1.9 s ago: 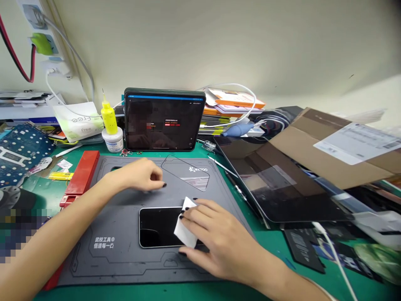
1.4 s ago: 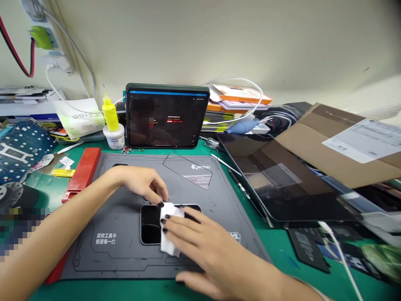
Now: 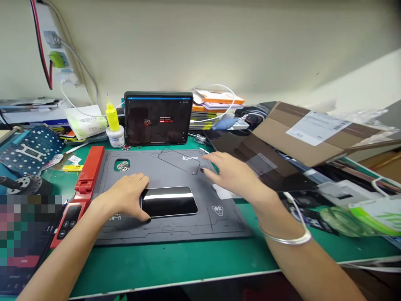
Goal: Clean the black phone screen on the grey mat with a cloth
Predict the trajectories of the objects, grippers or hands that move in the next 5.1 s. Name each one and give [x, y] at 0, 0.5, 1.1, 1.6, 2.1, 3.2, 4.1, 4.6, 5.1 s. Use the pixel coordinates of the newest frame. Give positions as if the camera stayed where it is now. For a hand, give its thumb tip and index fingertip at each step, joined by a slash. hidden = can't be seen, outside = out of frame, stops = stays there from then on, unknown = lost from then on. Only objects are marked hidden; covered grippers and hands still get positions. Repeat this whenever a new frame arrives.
clear black-edged screen protector: [179, 161] [179, 160] [182, 159] [177, 184] [173, 193] [170, 201] stops
left hand: [145, 218]/[143, 195] [146, 216]/[143, 195] [146, 216]/[143, 195] [138, 155]/[138, 156] [147, 145]/[149, 128] [150, 219]/[148, 193] stops
right hand: [207, 171]/[203, 164] [192, 169]/[188, 162] [193, 168]/[192, 155] [198, 196]/[188, 183] [196, 206]/[186, 194] [192, 207]/[181, 204] stops

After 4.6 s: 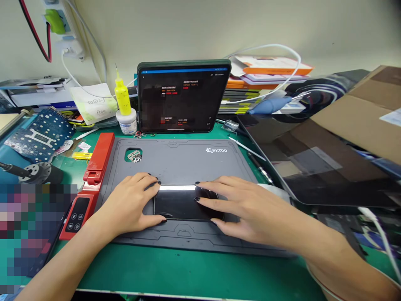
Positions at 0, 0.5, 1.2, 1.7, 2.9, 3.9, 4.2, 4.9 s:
left hand: [163, 217]/[161, 189] [162, 215]/[160, 187] [160, 214]/[159, 187] [161, 156]/[157, 151] [155, 135]/[157, 125] [164, 219]/[164, 188] [165, 217]/[165, 189] [165, 216]/[164, 188]
right hand: [214, 211]/[201, 207] [211, 210]/[200, 206] [210, 211]/[200, 207] [211, 212]/[199, 207] [216, 216]/[197, 194] [215, 215]/[196, 194] [215, 214]/[197, 197] [215, 214]/[200, 201]

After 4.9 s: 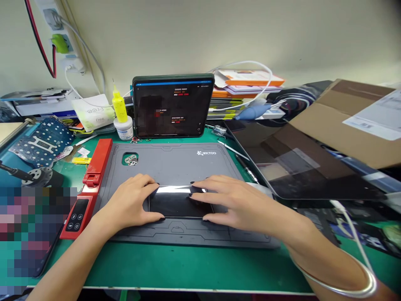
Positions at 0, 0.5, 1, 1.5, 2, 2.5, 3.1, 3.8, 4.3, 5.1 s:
right hand: [206, 212]/[192, 200] [206, 213]/[193, 202] [206, 214]/[193, 204] [202, 213]/[192, 204] [181, 142]/[178, 128] [173, 138]/[172, 125] [199, 142]/[195, 128] [225, 180]/[214, 180] [204, 213]/[196, 189] [200, 198]/[202, 188]

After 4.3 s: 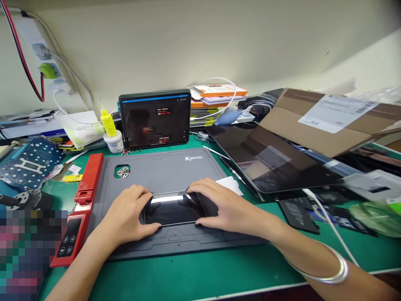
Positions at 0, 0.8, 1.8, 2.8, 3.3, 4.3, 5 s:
white cleaning cloth: [230, 186] [230, 186] [230, 186] [230, 186] [230, 186] [230, 186] [204, 209]
clear black-edged screen protector: [174, 207] [174, 208] [175, 208] [175, 207] [176, 206] [155, 179] [144, 175]
left hand: [154, 223]/[152, 201] [159, 224]/[152, 204] [161, 225]/[153, 205] [161, 223]/[153, 203] [161, 224]/[153, 203] [144, 197]/[133, 181] [135, 175]/[131, 165]
right hand: [198, 219]/[188, 195] [193, 204]/[193, 194] [194, 197]/[198, 195] [197, 192]/[203, 193] [200, 188]/[205, 192] [220, 183]/[214, 174] [199, 209]/[192, 217]

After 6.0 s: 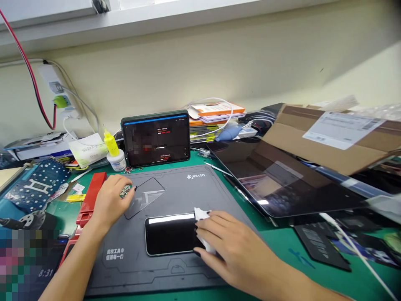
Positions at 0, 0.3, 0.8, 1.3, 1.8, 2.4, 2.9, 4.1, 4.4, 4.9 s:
white cleaning cloth: [204, 228] [194, 232] [196, 236] [196, 236] [200, 229] [197, 228] [199, 224] [175, 242] [167, 231] [194, 227]
yellow needle-tip squeeze bottle: [111, 144] [111, 144] [109, 142] [132, 200] [136, 212] [98, 147] [111, 145] stops
left hand: [131, 186]/[131, 187] [116, 171]/[106, 165] [115, 150]/[107, 144] [122, 197]/[129, 191] [125, 208]/[134, 206] [105, 155]/[99, 148] [111, 157]/[105, 151] [171, 213]/[162, 173] [169, 279]/[158, 202] [159, 260]/[153, 211]
right hand: [196, 249]/[190, 241] [196, 253]/[185, 244] [196, 253]/[186, 248] [197, 264]/[190, 254] [204, 256]/[191, 238] [204, 259]/[189, 240] [198, 254]/[190, 235] [173, 274]/[168, 255] [172, 286]/[160, 246] [197, 250]/[189, 238]

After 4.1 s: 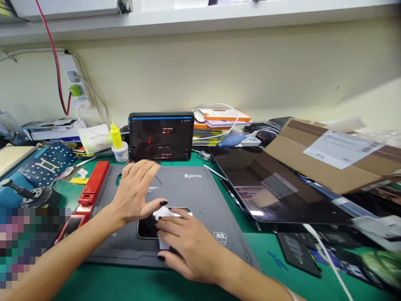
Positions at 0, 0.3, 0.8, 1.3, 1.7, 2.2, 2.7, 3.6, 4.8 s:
white cleaning cloth: [164, 226] [159, 216] [185, 216] [193, 218] [174, 222] [176, 220] [176, 222] [187, 224] [182, 218]
left hand: [164, 199]/[161, 164] [154, 253]/[154, 190] [148, 241]/[148, 199] [145, 234]/[147, 200] [144, 233]/[148, 200] [143, 233]/[148, 201] [143, 233]/[147, 201] [142, 231]/[148, 202] [141, 231]/[147, 201]
right hand: [158, 251]/[157, 238] [156, 261]/[150, 229] [182, 235]/[177, 226] [184, 232]/[184, 223] [175, 259]/[172, 237] [176, 258]/[171, 236] [177, 256]/[171, 237] [182, 237]/[181, 227] [181, 247]/[175, 224]

